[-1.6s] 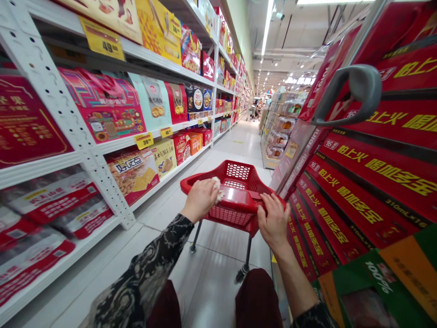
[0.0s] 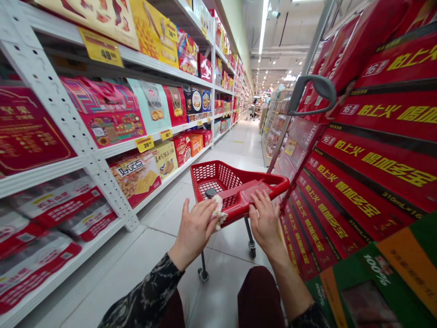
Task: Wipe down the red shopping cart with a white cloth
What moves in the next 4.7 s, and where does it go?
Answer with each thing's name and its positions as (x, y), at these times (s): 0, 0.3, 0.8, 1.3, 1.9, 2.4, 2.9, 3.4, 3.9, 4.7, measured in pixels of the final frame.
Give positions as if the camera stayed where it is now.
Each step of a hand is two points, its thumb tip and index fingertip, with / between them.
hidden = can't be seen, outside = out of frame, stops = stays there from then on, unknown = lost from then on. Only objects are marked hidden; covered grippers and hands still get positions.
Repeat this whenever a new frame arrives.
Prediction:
red shopping cart: (232, 189) (230, 187) (226, 184) (227, 186) (228, 190) (230, 195) (233, 197) (231, 200) (234, 201) (236, 202)
white cloth: (218, 209) (227, 207) (228, 203) (240, 205) (250, 204) (245, 204) (239, 204) (224, 206) (207, 206) (189, 206)
left hand: (218, 217)/(221, 206) (226, 215)/(229, 205) (227, 205)/(229, 200) (239, 209)/(241, 202) (254, 207)/(253, 200) (245, 208)/(245, 200) (237, 205)/(238, 200) (224, 207)/(226, 202) (205, 210)/(208, 203) (189, 209)/(192, 203)
right hand: (252, 205)/(247, 195) (241, 206)/(235, 200) (239, 205)/(234, 197) (258, 204)/(251, 200) (266, 208)/(260, 206) (265, 212)/(260, 205) (253, 214)/(249, 205) (256, 214)/(252, 206) (239, 219)/(235, 211) (233, 219)/(230, 212)

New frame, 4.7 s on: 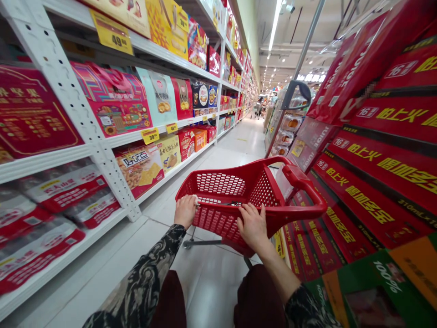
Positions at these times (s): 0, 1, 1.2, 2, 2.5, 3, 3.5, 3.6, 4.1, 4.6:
white cloth: (195, 200) (237, 199) (232, 204) (258, 203) (289, 195) (299, 201) (264, 201) (272, 200) (225, 202) (224, 200)
left hand: (194, 204)/(197, 198) (236, 210)/(235, 190) (230, 207)/(228, 193) (227, 213)/(226, 200) (226, 214)/(225, 201) (226, 215)/(226, 201) (223, 217)/(224, 201) (217, 216)/(218, 201) (208, 223)/(211, 209) (202, 225)/(203, 209)
right hand: (240, 217)/(237, 209) (234, 216)/(234, 200) (235, 208)/(231, 203) (256, 209)/(255, 202) (283, 202)/(278, 197) (301, 205)/(296, 198) (267, 210)/(261, 199) (274, 209)/(268, 198) (227, 211)/(221, 202) (225, 209)/(220, 200)

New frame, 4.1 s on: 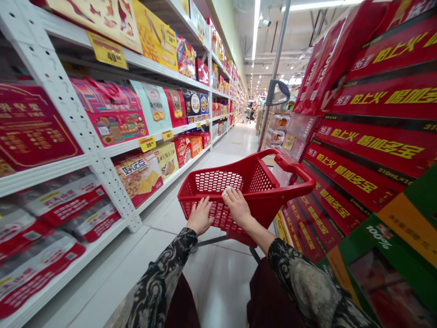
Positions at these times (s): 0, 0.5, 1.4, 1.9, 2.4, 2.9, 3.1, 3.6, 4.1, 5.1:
red shopping cart: (240, 193) (241, 193) (239, 190) (234, 190) (229, 188) (225, 187) (227, 187) (230, 187) stops
white cloth: (227, 194) (225, 193) (195, 199) (201, 206) (209, 203) (214, 182) (210, 187) (231, 192) (241, 201) (220, 194)
left hand: (212, 216)/(214, 203) (207, 219)/(206, 204) (190, 229)/(188, 213) (193, 231)/(191, 212) (195, 230)/(192, 212) (204, 231)/(203, 211) (199, 229)/(197, 210) (218, 228)/(216, 209) (235, 228)/(235, 208) (219, 224)/(217, 206)
right hand: (229, 202)/(222, 195) (227, 200)/(221, 193) (196, 211)/(190, 205) (204, 217)/(198, 212) (213, 212)/(207, 208) (218, 190)/(213, 184) (214, 196)/(207, 188) (237, 205)/(228, 198) (248, 212)/(240, 206) (225, 205)/(218, 199)

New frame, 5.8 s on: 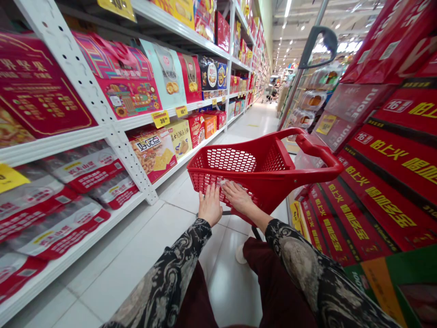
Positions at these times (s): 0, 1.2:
white cloth: (223, 184) (199, 185)
left hand: (219, 207)/(219, 187) (191, 204)/(188, 189)
right hand: (228, 198)/(222, 191) (202, 195)/(198, 191)

